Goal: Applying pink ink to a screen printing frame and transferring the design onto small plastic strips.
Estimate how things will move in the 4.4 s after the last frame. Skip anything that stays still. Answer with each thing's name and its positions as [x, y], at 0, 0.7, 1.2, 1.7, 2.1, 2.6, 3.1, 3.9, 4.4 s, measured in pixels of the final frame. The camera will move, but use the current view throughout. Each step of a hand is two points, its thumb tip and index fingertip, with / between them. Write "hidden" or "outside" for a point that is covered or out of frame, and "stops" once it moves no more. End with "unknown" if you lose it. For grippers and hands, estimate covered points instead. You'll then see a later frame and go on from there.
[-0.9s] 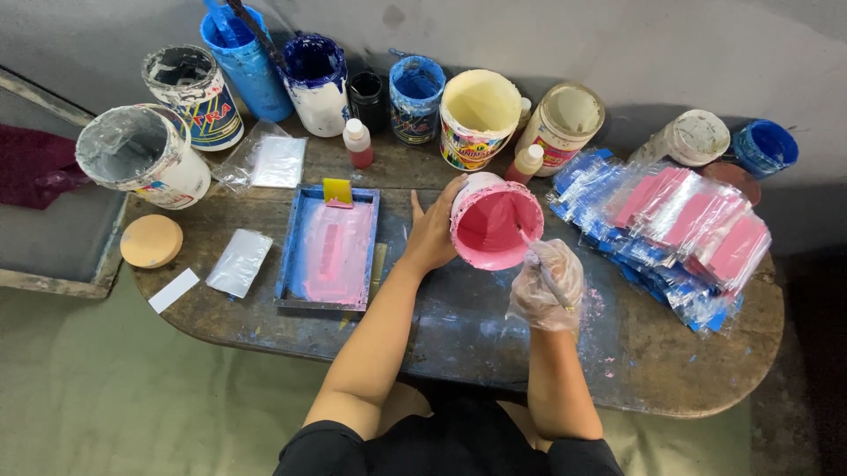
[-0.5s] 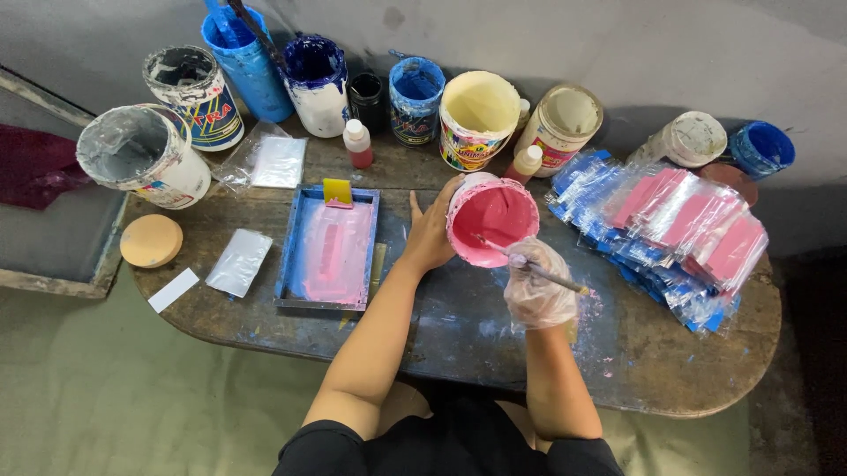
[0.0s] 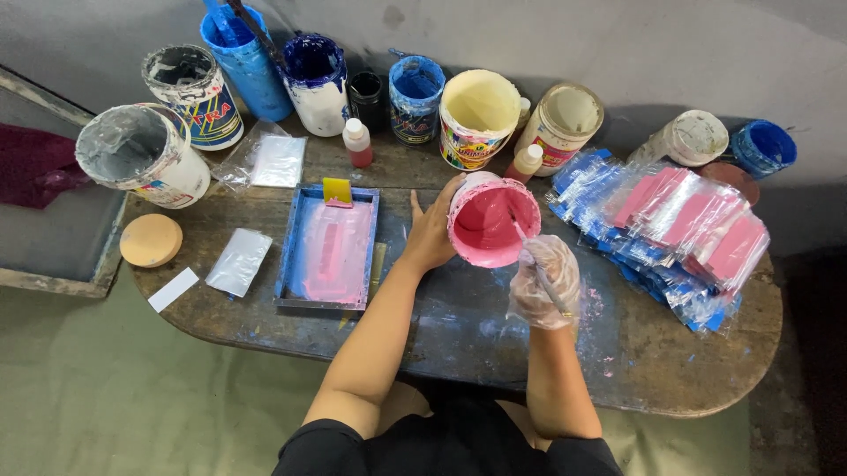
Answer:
right hand: [524, 251]/[514, 252] [541, 256]/[533, 258] [505, 251]/[506, 256] [540, 264]/[535, 264] [514, 252]/[510, 262] [519, 262]/[514, 260] [536, 272]/[531, 270] [529, 255]/[519, 259] [531, 254]/[526, 260]

